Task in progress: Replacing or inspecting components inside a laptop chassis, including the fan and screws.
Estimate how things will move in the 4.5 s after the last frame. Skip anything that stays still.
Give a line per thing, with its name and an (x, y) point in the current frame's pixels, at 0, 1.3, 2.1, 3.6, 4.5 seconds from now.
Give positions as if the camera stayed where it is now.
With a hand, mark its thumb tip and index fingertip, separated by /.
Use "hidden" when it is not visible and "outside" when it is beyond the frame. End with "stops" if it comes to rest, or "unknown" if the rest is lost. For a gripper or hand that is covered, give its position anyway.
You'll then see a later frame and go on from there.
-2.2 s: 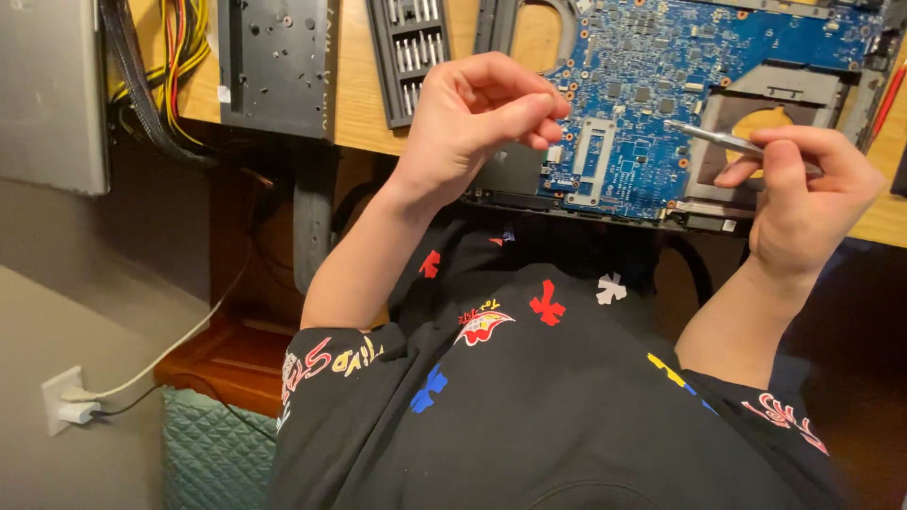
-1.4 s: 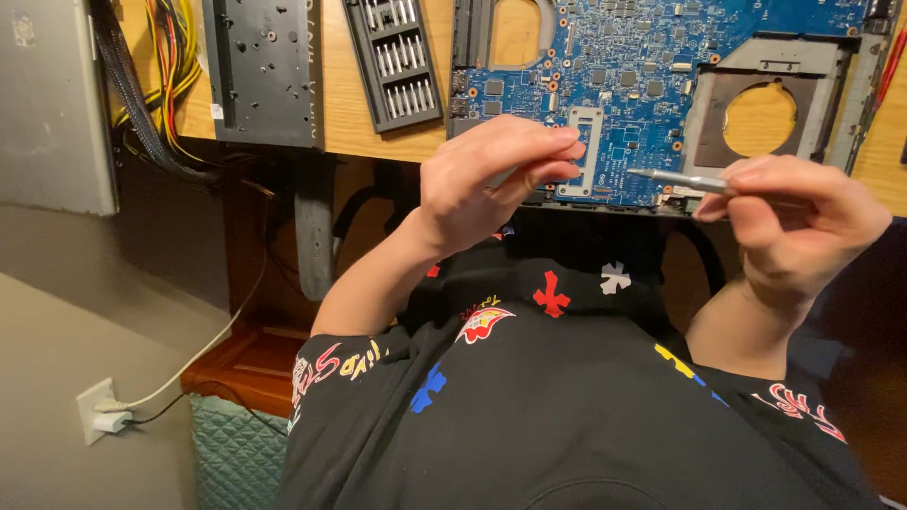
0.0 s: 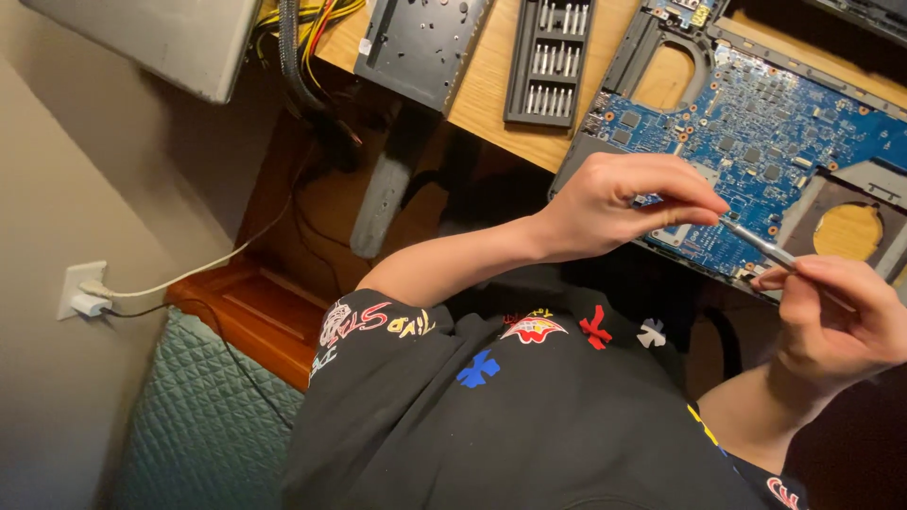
silver precision screwdriver: (777, 255) (757, 263) (629, 192) hidden hidden
left hand: (703, 227)/(718, 209) (698, 249)/(720, 215) (575, 252)/(613, 200) (563, 258)/(583, 226) (564, 256)/(579, 234)
right hand: (798, 278)/(808, 275) (781, 276)/(784, 258) (663, 214)/(647, 191) (622, 216)/(623, 195) (593, 204)/(640, 204)

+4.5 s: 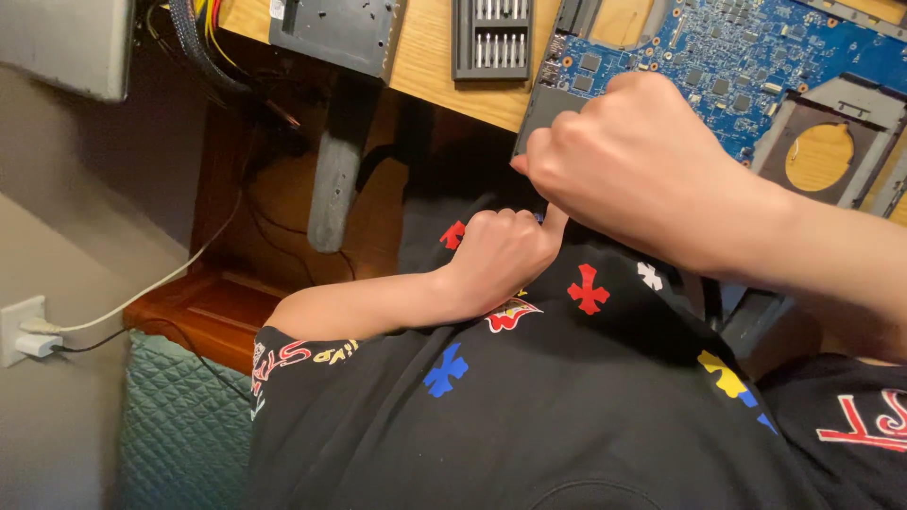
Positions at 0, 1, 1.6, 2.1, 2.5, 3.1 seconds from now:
silver precision screwdriver: hidden hidden hidden (724, 184) (880, 350) outside
left hand: (530, 228)/(542, 203) (530, 233)/(554, 184) (529, 232)/(539, 212) (566, 238)/(582, 183) (655, 287)/(710, 257) (709, 301)/(763, 296)
right hand: (548, 177)/(597, 172) (536, 180)/(598, 168) (574, 181)/(590, 171) (734, 211)/(729, 175) outside outside

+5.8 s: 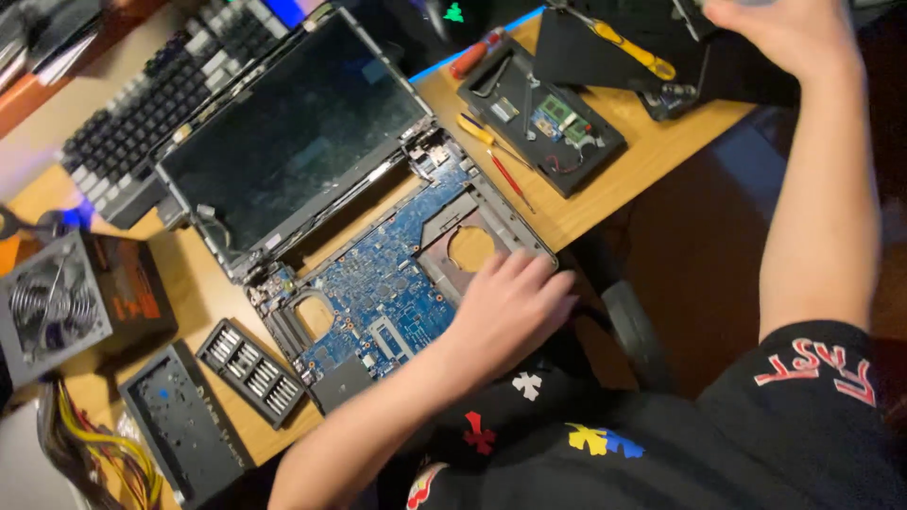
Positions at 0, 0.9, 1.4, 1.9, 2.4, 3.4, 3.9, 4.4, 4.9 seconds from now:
silver precision screwdriver: hidden outside outside (749, 5) (702, 66) (438, 308) (454, 323) stops
black laptop cooling fan: (670, 99) (686, 76) (695, 63) (667, 71) (641, 109) (398, 352) stops
silver optical drive with yellow label: (693, 16) outside outside outside outside hidden hidden hidden hidden
left hand: (566, 305)/(564, 280) (717, 92)/(699, 43) (690, 110)/(684, 54) (669, 118)/(658, 60) (657, 137)/(644, 61) (401, 356)/(400, 337) (412, 369)/(406, 344) (410, 364)/(405, 344) (414, 356)/(405, 342)
right hand: (727, 19)/(749, 6) (710, 36)/outside (705, 35)/outside (697, 46)/outside (654, 77)/(651, 59) (431, 338)/(401, 316) (440, 341)/(413, 318) (440, 341)/(411, 316) (437, 334)/(407, 311)

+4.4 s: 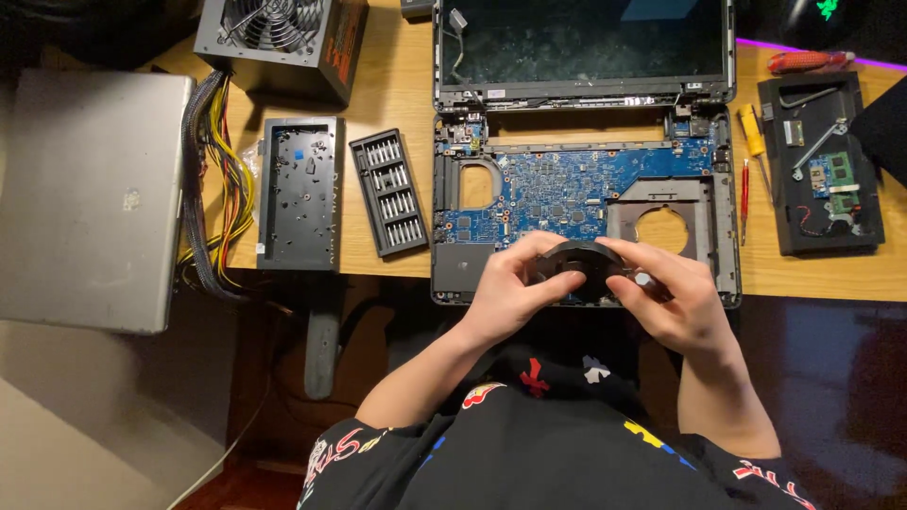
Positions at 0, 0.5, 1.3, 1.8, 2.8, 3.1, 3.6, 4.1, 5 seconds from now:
silver precision screwdriver: (646, 282) (640, 278) (615, 250) (630, 268) (678, 163) outside (664, 214) (641, 223) (635, 212)
black laptop cooling fan: (580, 269) (575, 267) (575, 247) (593, 251) (542, 238) (553, 228) (551, 232) (521, 217) (562, 223)
left hand: (576, 281)/(577, 259) (577, 276)/(574, 257) (562, 271)/(564, 235) (577, 293)/(587, 246) (554, 256)/(539, 180) (540, 233)/(547, 183) (547, 254)/(536, 183) (549, 246)/(505, 177) (583, 263)/(543, 187)
right hand: (613, 282)/(608, 241) (611, 274)/(607, 234) (595, 262)/(604, 211) (586, 288)/(613, 208) (663, 196)/(666, 164) (871, 160)/(879, 174) (671, 223)/(661, 208) (664, 232)/(656, 216) (654, 227)/(646, 220)

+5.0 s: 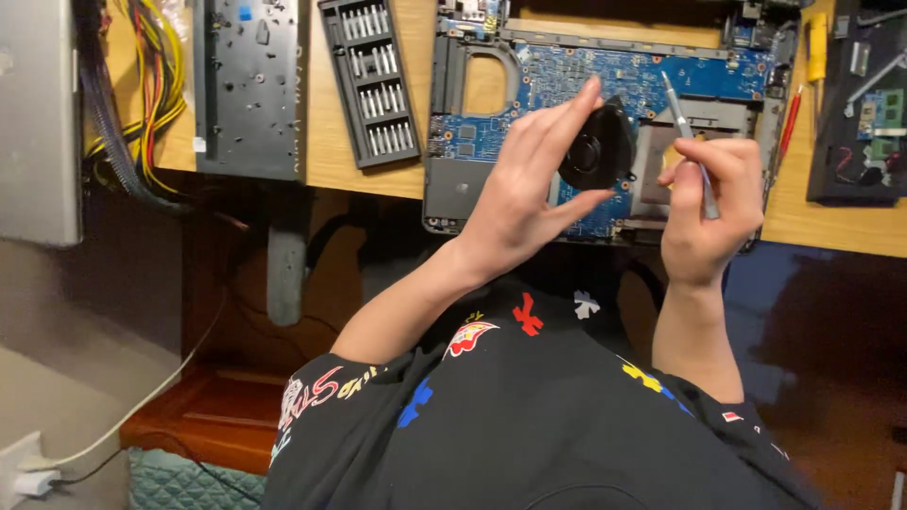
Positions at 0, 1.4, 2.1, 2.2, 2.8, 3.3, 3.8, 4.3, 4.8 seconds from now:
silver precision screwdriver: (689, 142) (327, 48) (342, 84) stops
black laptop cooling fan: (597, 147) (587, 168) (586, 180) (590, 191) (596, 177) (599, 197) (596, 168) (597, 174) (581, 192)
left hand: (605, 201)/(588, 94) (340, 52)/(322, 27) (422, 70)/(418, 60) (503, 126)/(510, 101) (558, 178)/(569, 162) (564, 211)/(580, 166) (569, 199)/(603, 133) (569, 211)/(593, 143) (618, 263)/(608, 118)
right hand: (689, 161)/(682, 152) (594, 181)/(614, 154) (563, 204)/(587, 140) (569, 212)/(594, 153) (587, 231)/(652, 166) (598, 233)/(620, 191) (589, 234)/(609, 184) (578, 246)/(587, 204) (560, 248)/(595, 191)

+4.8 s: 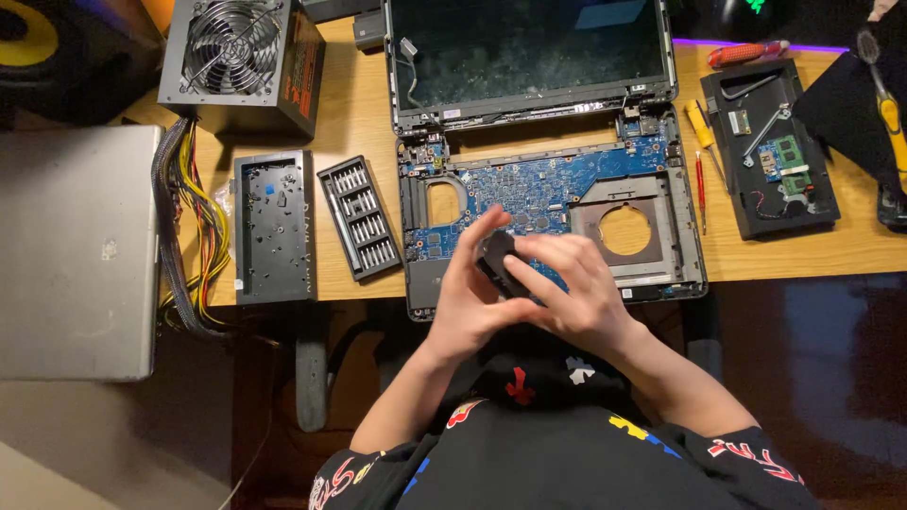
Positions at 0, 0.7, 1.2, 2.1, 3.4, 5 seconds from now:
black laptop cooling fan: (502, 264) (530, 257) (533, 238) (527, 242) (423, 208) (410, 204)
left hand: (534, 309)/(504, 211) (503, 269)/(516, 249) (493, 249)/(520, 235) (532, 287)/(517, 247) (412, 248)/(416, 208) (331, 229)/(330, 195)
right hand: (509, 310)/(511, 261) (539, 287)/(555, 235) (555, 261)/(576, 203) (541, 262)/(541, 219) (451, 235)/(444, 203) unknown

